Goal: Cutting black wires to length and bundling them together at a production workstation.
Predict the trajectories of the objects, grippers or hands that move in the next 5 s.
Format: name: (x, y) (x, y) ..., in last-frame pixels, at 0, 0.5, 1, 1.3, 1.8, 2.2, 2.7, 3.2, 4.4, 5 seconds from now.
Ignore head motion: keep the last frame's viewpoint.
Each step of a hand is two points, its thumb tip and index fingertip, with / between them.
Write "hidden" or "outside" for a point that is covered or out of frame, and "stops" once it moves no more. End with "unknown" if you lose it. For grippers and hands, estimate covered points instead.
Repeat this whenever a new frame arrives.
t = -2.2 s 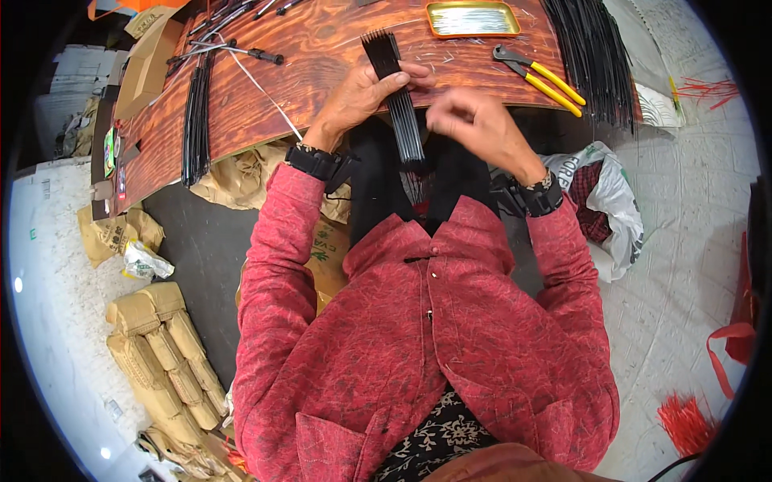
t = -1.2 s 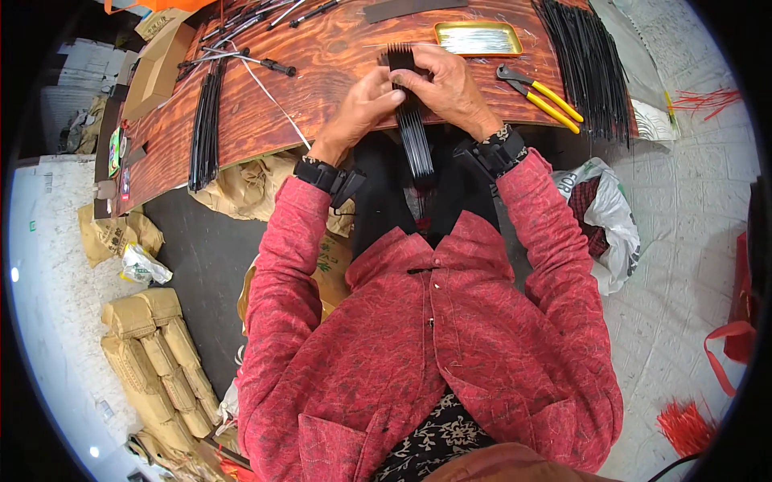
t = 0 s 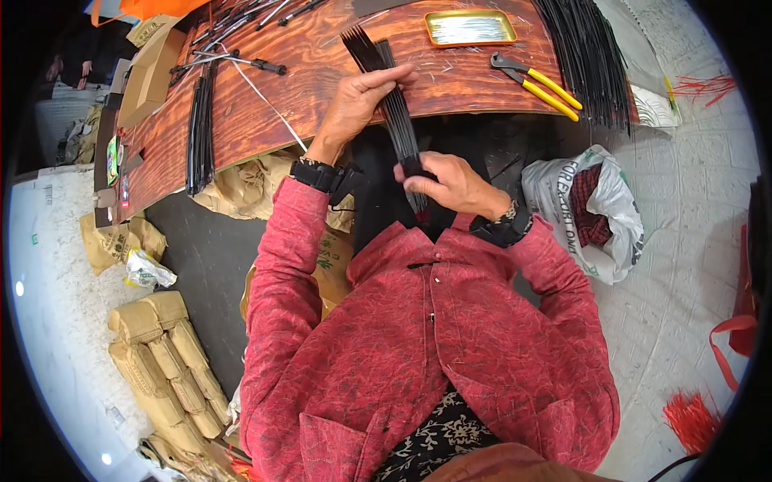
bundle of black umbrella ribs: (393, 111) (356, 74) (351, 72) (350, 74) (349, 77) (380, 150) (398, 175) (345, 96) (343, 51) (342, 50)
thin silver tie wire: hidden hidden (296, 36) (299, 33) (308, 39) (349, 130) (394, 232) hidden hidden hidden
left hand: (390, 82)/(407, 67) (370, 102)/(394, 44) (378, 129)/(395, 61) (394, 120)/(397, 66) (391, 119)/(396, 70) (400, 158)/(410, 133) (424, 181)/(427, 158) (390, 115)/(390, 86) (384, 59)/(390, 36) (379, 67)/(385, 41)
right hand: (414, 174)/(409, 169) (374, 118)/(371, 120) (369, 117)/(373, 117) (366, 121)/(372, 121) (363, 130)/(366, 127) (429, 171)/(424, 154) (415, 140)/(396, 117) (387, 107)/(372, 89) (396, 87)/(396, 75) (397, 89)/(402, 79)

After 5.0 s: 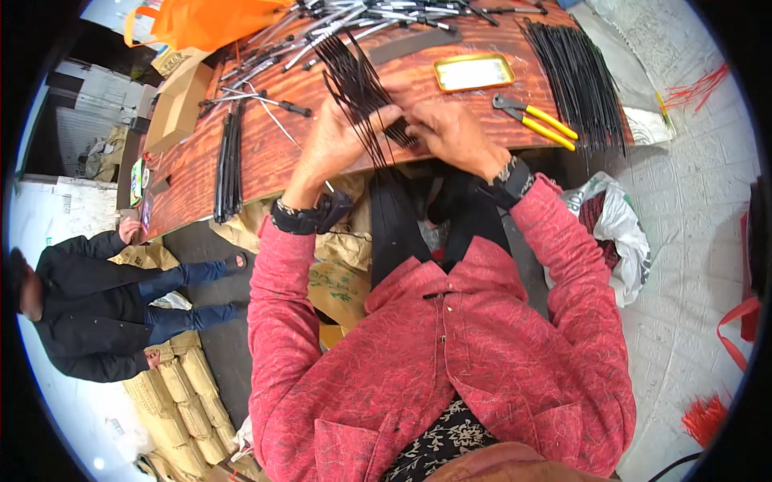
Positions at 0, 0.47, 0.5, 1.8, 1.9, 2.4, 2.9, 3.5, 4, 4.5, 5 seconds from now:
bundle of black umbrella ribs: (365, 96) (361, 94) (361, 93) (376, 95) (376, 92) (391, 78) (389, 79) (354, 136) (409, 219) (411, 222) (418, 221)
thin silver tie wire: hidden hidden hidden hidden hidden hidden hidden hidden (404, 259) (418, 276) (434, 291)
left hand: (398, 113)/(402, 89) (398, 110)/(401, 90) (400, 110)/(401, 90) (410, 110)/(409, 93) (405, 109)/(407, 92) (406, 104)/(403, 90) (402, 110)/(401, 89) (393, 158)/(398, 137) (421, 212)/(429, 197) (429, 226)/(432, 210) (433, 237)/(434, 219)
right hand: (413, 131)/(417, 123) (419, 113)/(413, 102) (421, 103)/(415, 93) (399, 87)/(399, 76) (395, 86)/(394, 75) (406, 76)/(412, 62) (408, 95)/(407, 67) (401, 166)/(392, 133) (456, 235)/(447, 217) (432, 182)/(408, 159) (427, 199)/(398, 173)

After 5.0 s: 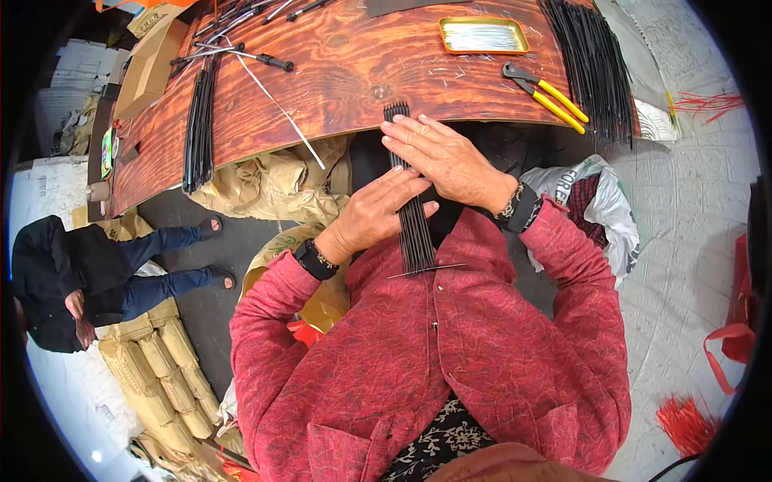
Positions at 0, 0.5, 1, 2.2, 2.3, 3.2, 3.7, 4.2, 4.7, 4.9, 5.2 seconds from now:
thin silver tie wire: (425, 270) (422, 269) (421, 270) (426, 269) (426, 270) (425, 271) (422, 272) (412, 271) (406, 270) (406, 269) hidden
thin silver tie wire: hidden hidden hidden (432, 78) (428, 88) (414, 100) (411, 101) stops
left hand: (425, 210)/(428, 191) (420, 211)/(433, 199) (422, 211)/(430, 199) (419, 209)/(432, 202) (419, 210)/(432, 202) (423, 212)/(438, 204) (425, 212)/(436, 204) (423, 211)/(431, 202) stops
right hand: (419, 169)/(390, 138) (469, 43)/(463, 36) (472, 32)/(475, 27) (456, 67)/(446, 62) (451, 77)/(441, 71) (433, 102)/(425, 95) (428, 97)/(425, 93) (421, 98)/(415, 92) stops

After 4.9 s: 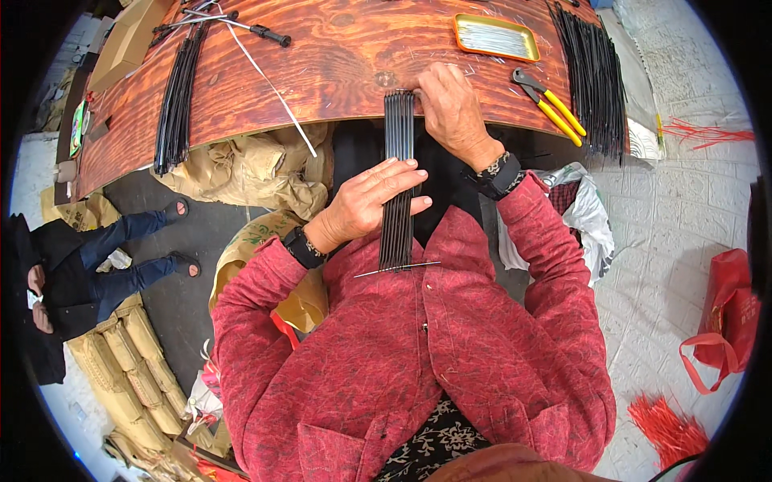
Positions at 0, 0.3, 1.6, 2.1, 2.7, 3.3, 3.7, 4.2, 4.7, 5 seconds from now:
bundle of black umbrella ribs: (398, 182) hidden (400, 182) (399, 183) (398, 184) (397, 185) (395, 185) (392, 184) (402, 182) (411, 130)
thin silver tie wire: (398, 268) hidden (392, 264) (382, 256) (366, 252) hidden hidden hidden (372, 237) (390, 116)
right hand: (425, 91)/(422, 85) (427, 91)/(422, 85) (427, 90)/(416, 85) (425, 91)/(415, 86) (425, 93)/(409, 87) (425, 95)/(408, 85) (418, 97)/(403, 84) (438, 94)/(428, 80) (427, 94)/(425, 76) (450, 106)/(426, 80)

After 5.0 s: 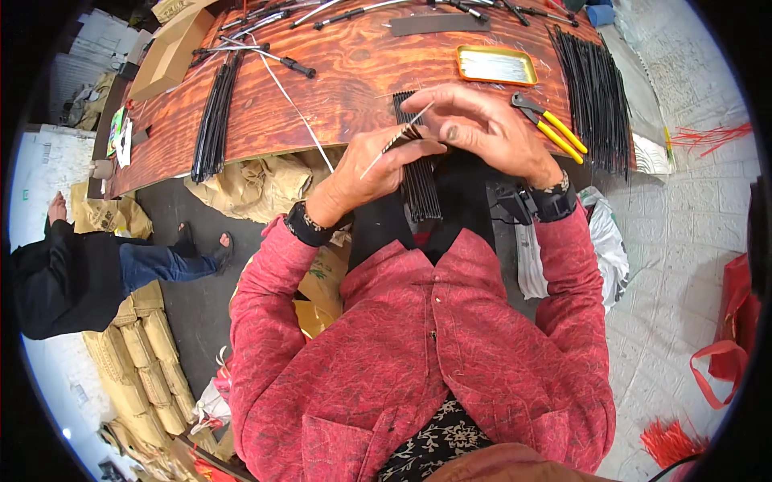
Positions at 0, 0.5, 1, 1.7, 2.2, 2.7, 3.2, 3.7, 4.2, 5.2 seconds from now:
bundle of black umbrella ribs: (413, 151) (425, 101) (428, 63) (403, 80) (398, 113) (417, 133) (419, 130) (435, 126) (468, 120) (469, 137)
metal umbrella shaft with black cap: (269, 54) (269, 54) (269, 54) (269, 54) (269, 54) (269, 54) (269, 54) (269, 54) (266, 56) (271, 118)
thin silver tie wire: (397, 140) hidden hidden hidden (421, 210) hidden hidden hidden hidden hidden
left hand: (417, 157)/(435, 145) (402, 131)/(433, 114) (424, 118)/(423, 77) (431, 112)/(418, 73) (432, 137)/(425, 92) (447, 165)/(449, 128) (458, 162)/(467, 124) (455, 168)/(464, 106) (294, 79)/(305, 61) (192, 38)/outside
right hand: (441, 127)/(422, 106) (425, 81)/(410, 74) (425, 56)/(413, 58) (432, 62)/(389, 70) (415, 99)/(379, 111) (420, 115)/(393, 110) (419, 111)/(398, 113) (427, 108)/(415, 115) (462, 93)/(445, 113) (451, 112)/(435, 137)

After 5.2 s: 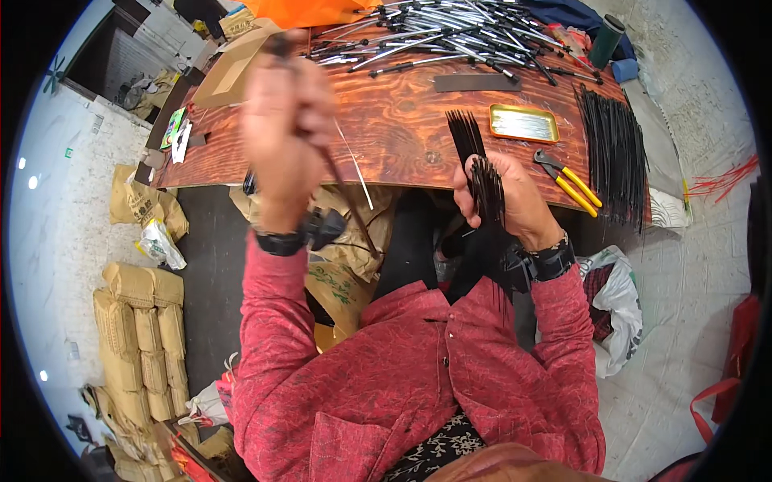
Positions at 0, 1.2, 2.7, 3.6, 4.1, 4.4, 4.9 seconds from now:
bundle of black umbrella ribs: (481, 183) (445, 202) (426, 207) (412, 205) (403, 209) (398, 206) (395, 202)
metal umbrella shaft with black cap: (323, 151) (402, 188) (390, 200) (391, 205) (387, 210) stops
left hand: (276, 76)/(293, 42) (388, 145)/(381, 120) (385, 153)/(377, 126) (380, 159)/(377, 133) (374, 162)/(370, 139) (371, 162)/(367, 140) (349, 153)/(366, 139)
right hand: (467, 161)/(454, 182) (442, 174)/(426, 195) (423, 177)/(410, 192) (411, 176)/(396, 190) (402, 183)/(388, 194) (397, 186)/(383, 193) (399, 185)/(388, 196)

